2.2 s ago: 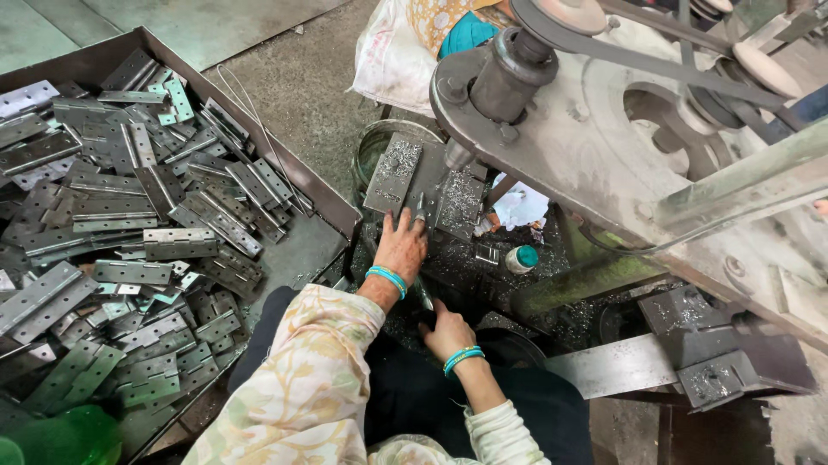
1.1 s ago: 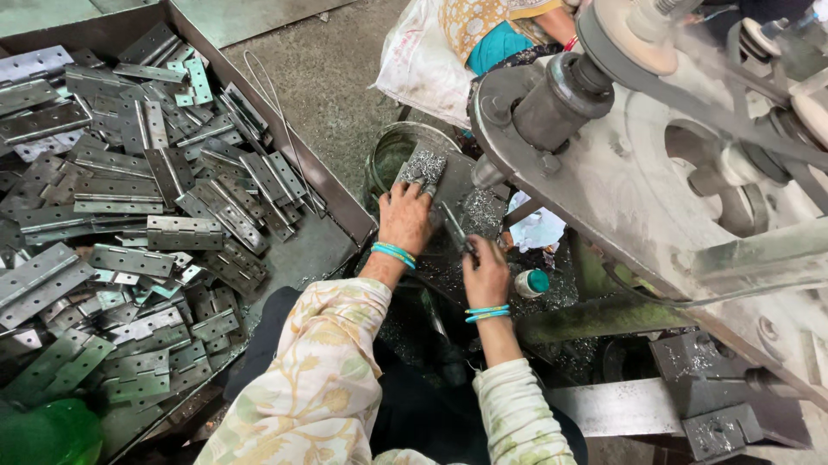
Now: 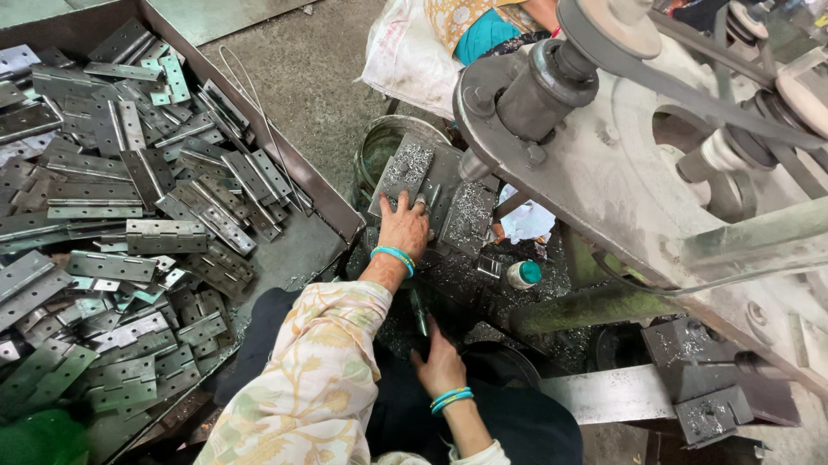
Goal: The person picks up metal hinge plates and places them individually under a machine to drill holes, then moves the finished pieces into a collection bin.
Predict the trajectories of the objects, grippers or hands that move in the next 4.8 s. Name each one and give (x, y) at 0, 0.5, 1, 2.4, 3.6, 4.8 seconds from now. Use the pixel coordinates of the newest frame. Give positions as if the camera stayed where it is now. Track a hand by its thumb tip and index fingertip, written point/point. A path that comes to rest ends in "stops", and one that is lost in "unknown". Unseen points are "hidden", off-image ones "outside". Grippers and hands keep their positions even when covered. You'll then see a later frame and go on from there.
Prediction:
steel hinge plate: (431, 201) (433, 193) (438, 186) (441, 176) (445, 164) (444, 181)
left hand: (424, 226)/(420, 219) (424, 221)/(423, 215) (428, 211)/(426, 206) (434, 214)/(431, 207) (440, 204)/(434, 194) (181, 232)/(173, 226)

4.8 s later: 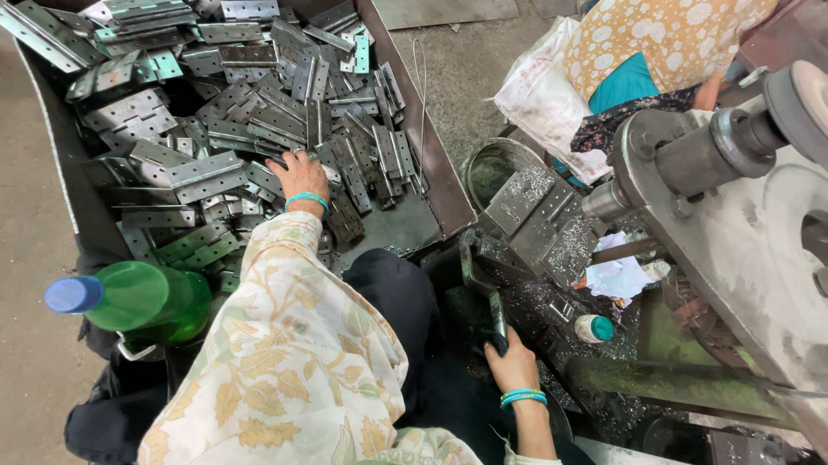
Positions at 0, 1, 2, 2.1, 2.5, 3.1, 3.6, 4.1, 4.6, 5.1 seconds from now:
steel hinge plate: (559, 207) (559, 207) (548, 193) (551, 189) (557, 189) (559, 189) (563, 180) hidden hidden hidden
steel hinge plate: hidden (399, 181) (523, 220) (527, 216) (536, 217) (538, 216) (541, 205) (548, 207) (549, 201) (554, 196)
left hand: (317, 173)/(312, 166) (389, 197)/(407, 179) (517, 243)/(512, 236) (519, 238)/(515, 234) (525, 238)/(520, 232) (528, 237)/(524, 230) (529, 233)/(525, 228) (530, 227)/(528, 222) (530, 225)/(529, 218) (539, 219)/(535, 211)
right hand: (487, 344)/(502, 325) (481, 340)/(501, 319) (482, 338)/(502, 316) (481, 340)/(501, 317) (472, 342)/(495, 320) (467, 343)/(487, 324) (486, 334)/(505, 315) (477, 340)/(499, 319) (467, 345)/(488, 326) (477, 340)/(500, 319)

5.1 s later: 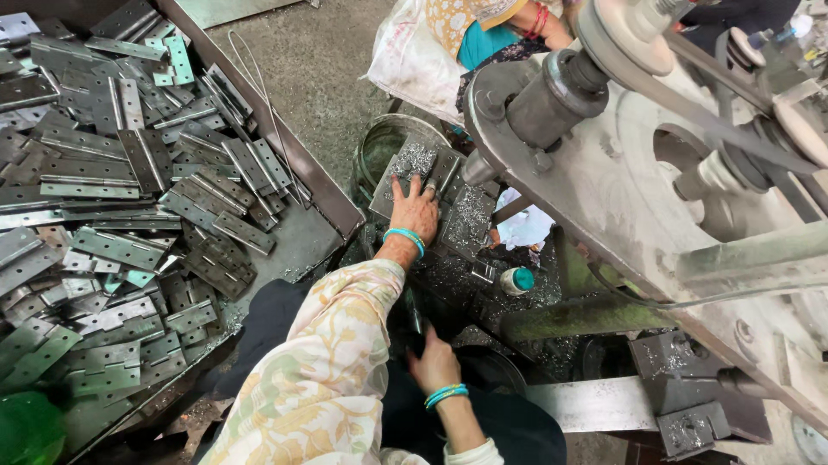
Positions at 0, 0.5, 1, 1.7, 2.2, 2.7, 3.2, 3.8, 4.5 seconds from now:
steel hinge plate: (446, 176) (447, 178) (429, 221) (426, 231) (475, 239) (421, 214) (433, 207) (440, 199) (440, 187)
left hand: (436, 204)/(432, 196) (432, 210)/(428, 203) (414, 259)/(407, 254) (422, 255)/(423, 244) (445, 232)/(447, 219) (424, 249)/(417, 229) (423, 232)/(421, 226) (430, 232)/(426, 227) (429, 219)/(426, 213)
right hand: (408, 351)/(427, 320) (405, 357)/(423, 325) (411, 342)/(429, 314) (409, 343)/(426, 318) (473, 255)/(478, 244) (433, 266)/(433, 237) (408, 353)/(425, 309) (403, 357)/(422, 326) (402, 359)/(422, 326)

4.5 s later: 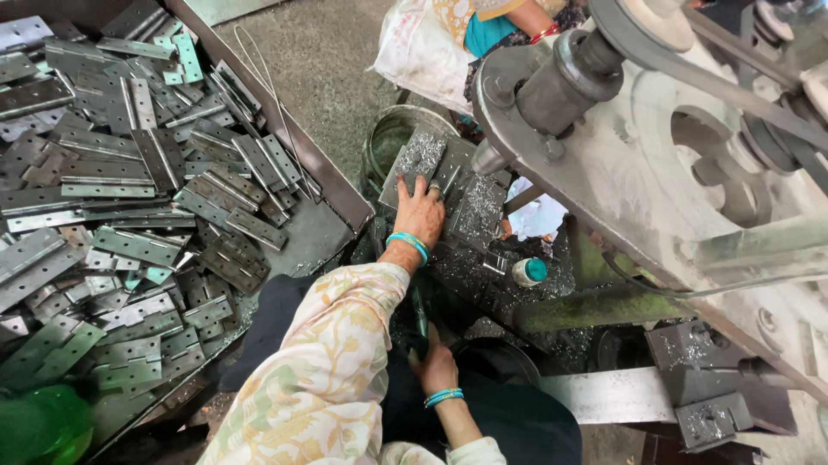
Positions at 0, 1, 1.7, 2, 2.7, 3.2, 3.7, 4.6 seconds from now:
steel hinge plate: (448, 182) (451, 170) (454, 178) (454, 178) (454, 178) (454, 178) (456, 165) (456, 150)
steel hinge plate: hidden hidden hidden hidden (255, 252) (446, 211) (436, 201) (444, 185)
metal drill lever with black grip: (420, 319) (425, 309) (433, 316) (421, 317) (426, 316) (426, 309) (429, 303) (418, 317)
left hand: (437, 215)/(434, 209) (445, 206)/(439, 198) (393, 214)/(400, 199) (237, 261)/(237, 253) (268, 257)/(256, 234) (434, 237)/(450, 227) (427, 232)/(425, 220) (438, 214)/(436, 207)
right hand: (412, 354)/(432, 321) (422, 345)/(438, 316) (430, 343)/(443, 314) (422, 344)/(434, 313) (424, 345)/(436, 313) (420, 341)/(438, 308) (422, 339)/(439, 304) (409, 348)/(427, 318)

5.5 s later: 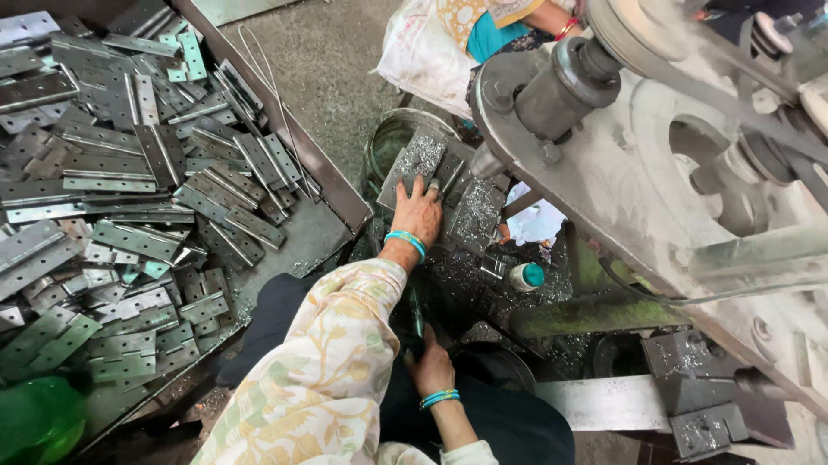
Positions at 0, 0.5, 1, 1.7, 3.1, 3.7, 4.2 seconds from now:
steel hinge plate: (450, 177) (455, 169) (448, 181) (438, 215) (442, 217) (439, 191) (447, 185)
metal drill lever with black grip: (417, 316) (414, 320) (426, 307) (430, 307) (429, 304) (414, 315) (428, 307)
left hand: (436, 210)/(436, 200) (444, 201)/(441, 190) (436, 219)/(434, 210) (430, 244)/(428, 234) (427, 234)/(424, 224) (431, 219)/(428, 213) (436, 212)/(434, 208)
right hand: (408, 352)/(428, 321) (406, 352)/(425, 324) (422, 340)/(437, 312) (423, 336)/(440, 310) (437, 305)/(449, 275) (404, 349)/(424, 319) (425, 338)/(440, 307)

